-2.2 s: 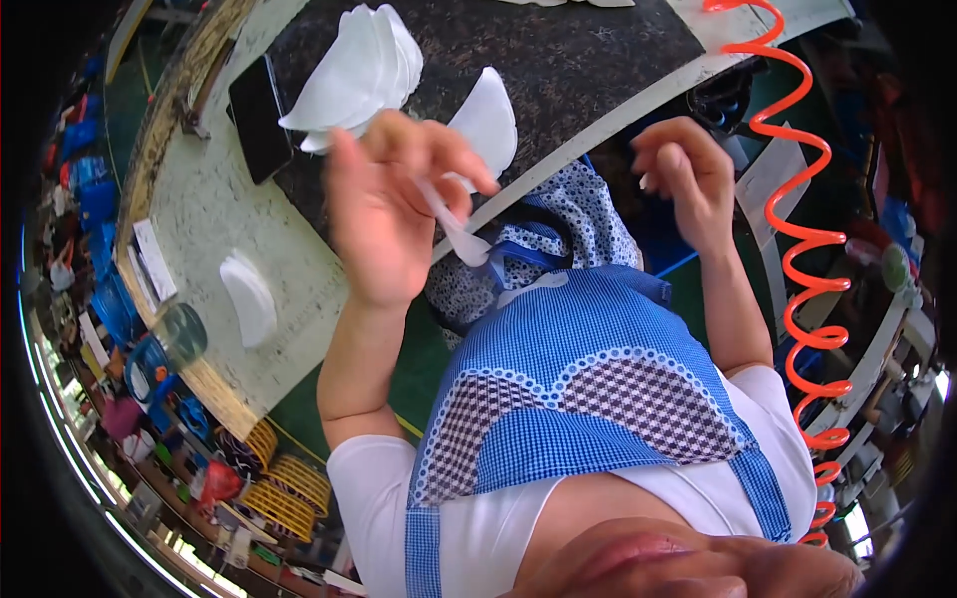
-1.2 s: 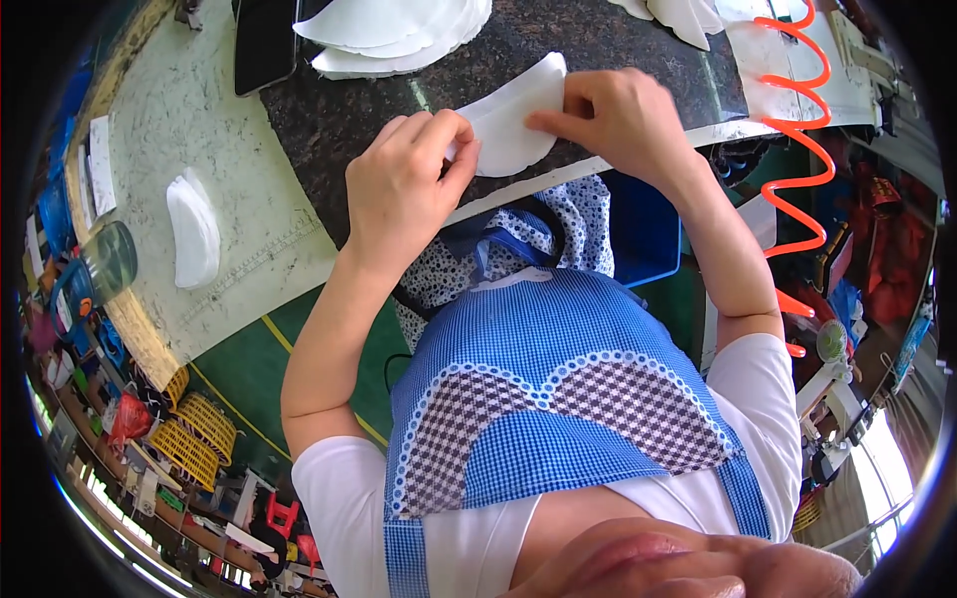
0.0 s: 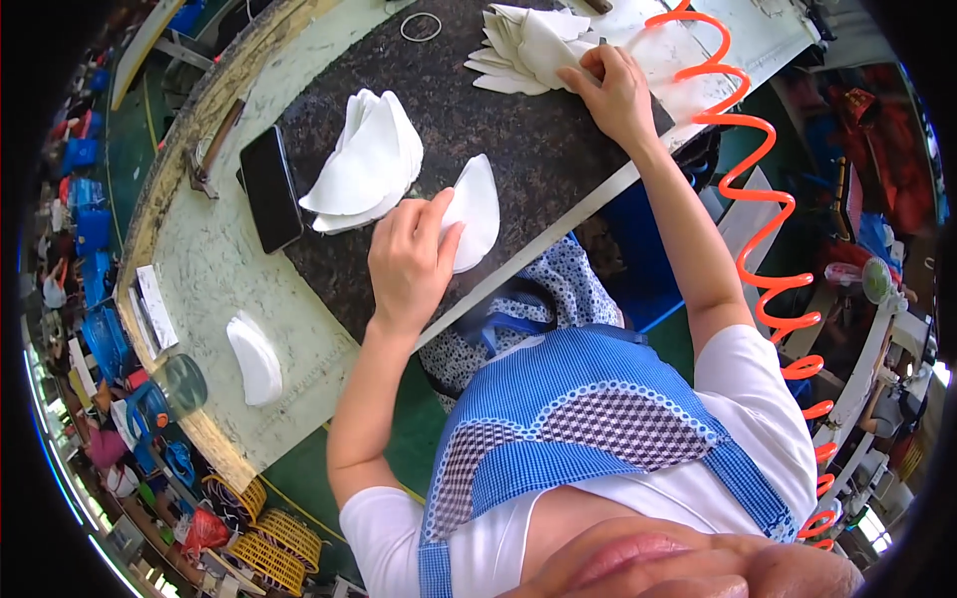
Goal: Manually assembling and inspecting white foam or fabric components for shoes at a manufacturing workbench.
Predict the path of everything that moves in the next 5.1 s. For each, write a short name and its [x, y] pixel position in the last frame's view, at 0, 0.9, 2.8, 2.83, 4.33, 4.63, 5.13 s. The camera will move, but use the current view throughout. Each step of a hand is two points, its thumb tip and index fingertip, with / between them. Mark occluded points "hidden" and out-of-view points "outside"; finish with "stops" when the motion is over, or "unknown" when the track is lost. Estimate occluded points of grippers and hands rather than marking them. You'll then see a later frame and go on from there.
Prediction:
thin white adhesive patch: [553, 54] [466, 215] [491, 332] [484, 331] hidden hidden hidden
thin white adhesive patch: hidden hidden hidden hidden hidden [548, 52] [399, 206]
white crescent fabric piece: [471, 214] [440, 251] [440, 251] [440, 251] [442, 213] [454, 222] [454, 222]
left hand: [455, 228]/[446, 204] [483, 195]/[459, 200] [483, 350]/[437, 271] [472, 355]/[423, 272] [469, 299]/[438, 240] [493, 316]/[457, 250] [478, 229]/[493, 157]
right hand: [570, 72]/[591, 70] [502, 174]/[497, 175] [535, 316]/[552, 312] [538, 309]/[552, 306] [476, 221]/[483, 181] [566, 72]/[587, 64] [504, 214]/[488, 199]

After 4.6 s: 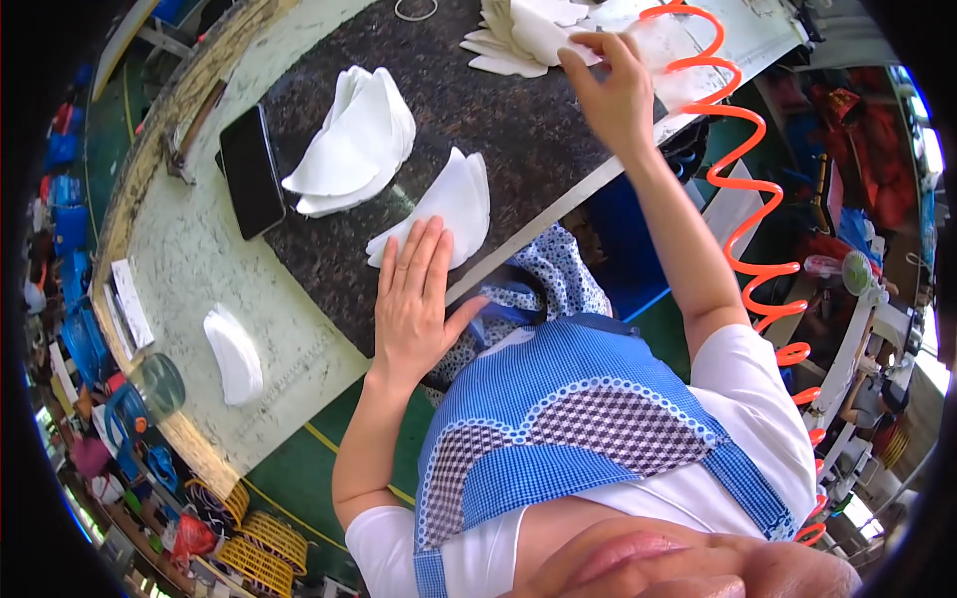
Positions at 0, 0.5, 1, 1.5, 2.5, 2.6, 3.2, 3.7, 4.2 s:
thin white adhesive patch: [547, 33] [393, 179] [482, 269] [456, 240] [524, 273] [463, 276] [437, 322] [341, 374] [501, 312]
tan backing paper: hidden hidden hidden [462, 220] [617, 164] [650, 195] hidden hidden hidden
left hand: [483, 301]/[447, 231] [477, 205]/[501, 125] [488, 236]/[461, 225] [454, 257]/[467, 249] [403, 236]/[421, 293] [324, 196]/[372, 263] [304, 249]/[362, 310] [216, 340]/[304, 332] [462, 330]/[376, 245]
right hand: [564, 54]/[585, 47] [502, 191]/[486, 174] [518, 231]/[515, 229] [488, 160]/[441, 201] [651, 114]/[629, 121] [667, 156]/[660, 161] [509, 290]/[498, 284] [623, 219]/[617, 224] [531, 296]/[524, 288]

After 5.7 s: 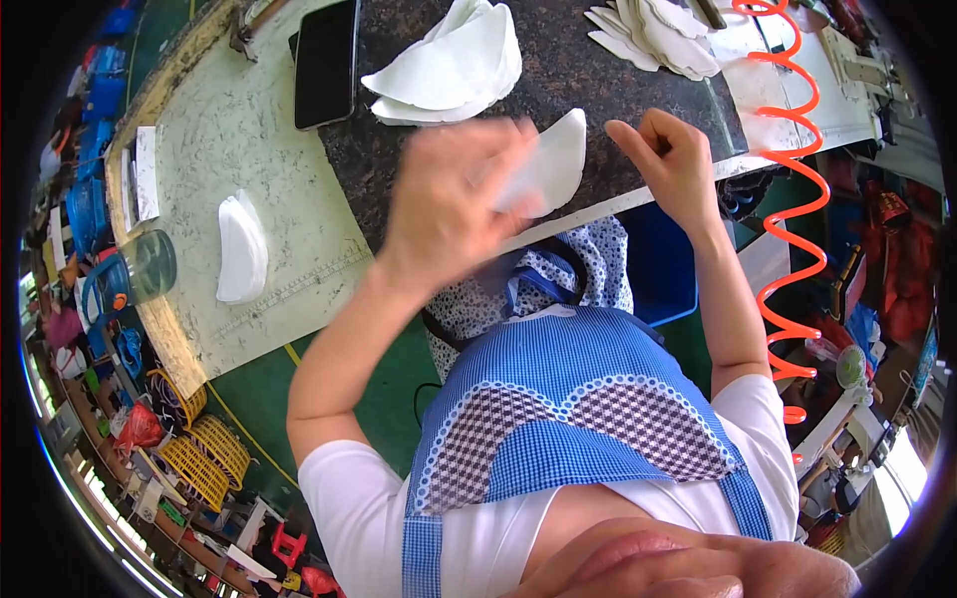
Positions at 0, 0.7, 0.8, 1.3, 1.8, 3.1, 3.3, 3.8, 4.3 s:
thin white adhesive patch: hidden hidden hidden [679, 20] [657, 37] [583, 204] [565, 219] [515, 263] [528, 177]
white crescent fabric piece: [441, 67] [449, 41] [440, 45] [524, 37] [559, 167] stops
tan backing paper: hidden hidden hidden hidden hidden [592, 178] [582, 161] [655, 284] hidden
left hand: [545, 211]/[529, 136] [434, 33]/[409, 38] [412, 30]/[395, 38] [459, 53]/[457, 62] [486, 168]/[486, 125] [577, 223]/[597, 232] [622, 308]/[631, 309] [466, 153]/[484, 228] [490, 185]/[447, 124]
right hand: [613, 130]/[653, 154] [624, 153]/[646, 175] [624, 150]/[646, 172] [706, 34]/[713, 23] [669, 67]/[663, 55] [637, 162]/[587, 177] [591, 126]/[565, 159] [682, 230]/[669, 227] [572, 167]/[587, 180]

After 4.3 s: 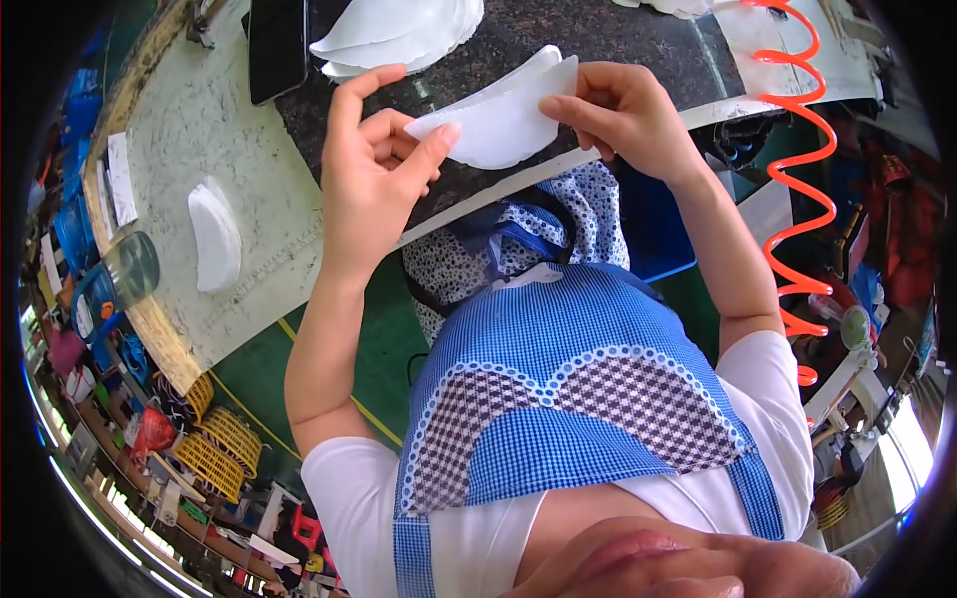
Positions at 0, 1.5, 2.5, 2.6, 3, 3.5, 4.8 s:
thin white adhesive patch: hidden outside [540, 20] [535, 54] [557, 240] hidden [497, 119]
left hand: [458, 134]/[408, 75] [526, 231]/[513, 141] [530, 46]/[533, 24] [527, 60]/[515, 57] [574, 174]/[565, 144] [590, 147]/[607, 132] [460, 137]/[422, 104]
right hand: [549, 109]/[569, 124] outside [574, 32]/[559, 27] [564, 48]/[545, 41] [600, 198]/[600, 209] [571, 88]/[544, 82] [537, 110]/[564, 122]

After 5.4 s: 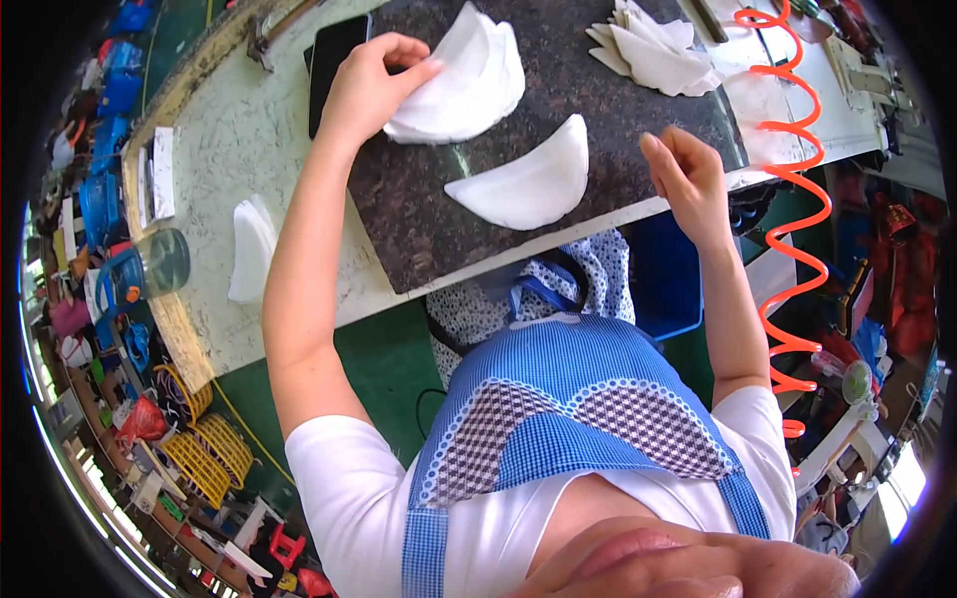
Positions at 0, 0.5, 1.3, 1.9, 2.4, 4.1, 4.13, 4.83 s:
thin white adhesive patch: [658, 63] [651, 48] [689, 4] outside [567, 156] [558, 286] [555, 274] [514, 181]
white crescent fabric piece: [453, 67] [418, 27] [378, 30] [482, 94] [520, 175] stops
left hand: [440, 66]/[425, 51] [409, 25]/[397, 28] [361, 37]/[364, 44] [460, 100]/[459, 102] [563, 143]/[551, 157] [526, 319]/[518, 249] [518, 301]/[502, 227] [466, 204]/[446, 144]
right hand: [652, 138]/[662, 175] [666, 62]/[682, 49] [698, 33]/[681, 35] [574, 4]/[564, 12] [603, 139]/[592, 126] [592, 282]/[606, 289] [592, 267]/[606, 272] [550, 194]/[581, 184]

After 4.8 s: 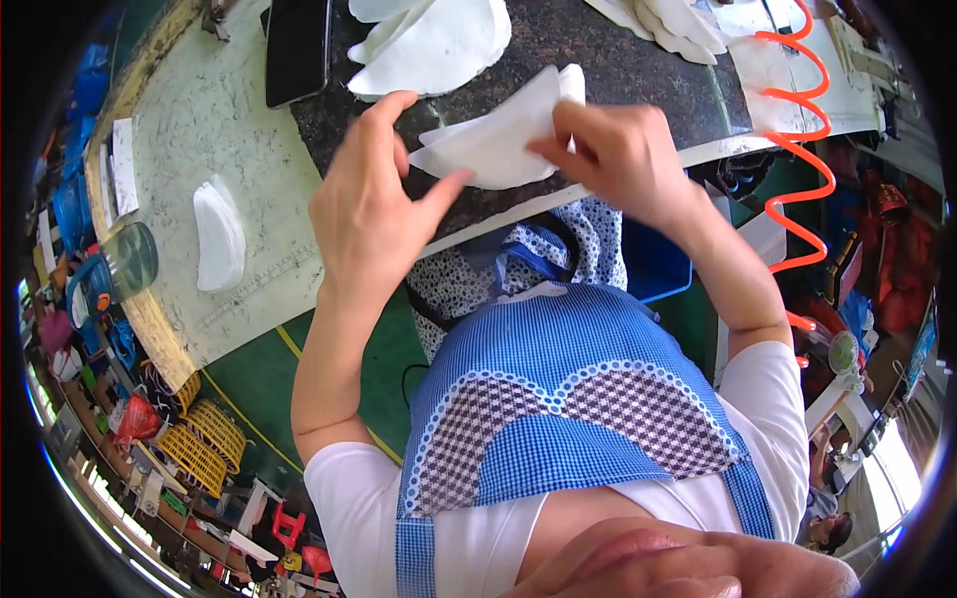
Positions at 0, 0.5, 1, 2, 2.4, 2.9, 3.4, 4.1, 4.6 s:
thin white adhesive patch: hidden hidden hidden [675, 9] outside [560, 109] [604, 201] [497, 210] [478, 263]
white crescent fabric piece: [501, 138] [546, 188] [509, 233] [516, 119] stops
tan backing paper: hidden hidden hidden hidden hidden hidden [612, 170] [697, 215] hidden
left hand: [445, 168]/[420, 102] [474, 233]/[489, 224] [458, 185]/[463, 155] [534, 241]/[539, 156] [545, 191]/[561, 149] [559, 92]/[546, 103] [587, 208]/[621, 167] [337, 72]/[391, 171] [380, 130]/[408, 222]
right hand: [540, 155]/[576, 145] [694, 205]/[612, 151] [542, 210]/[510, 170] [594, 84]/[615, 78] [694, 18]/[705, 18] [603, 83]/[579, 78] [610, 151]/[591, 167] [721, 179]/[717, 178] [548, 247]/[538, 237]

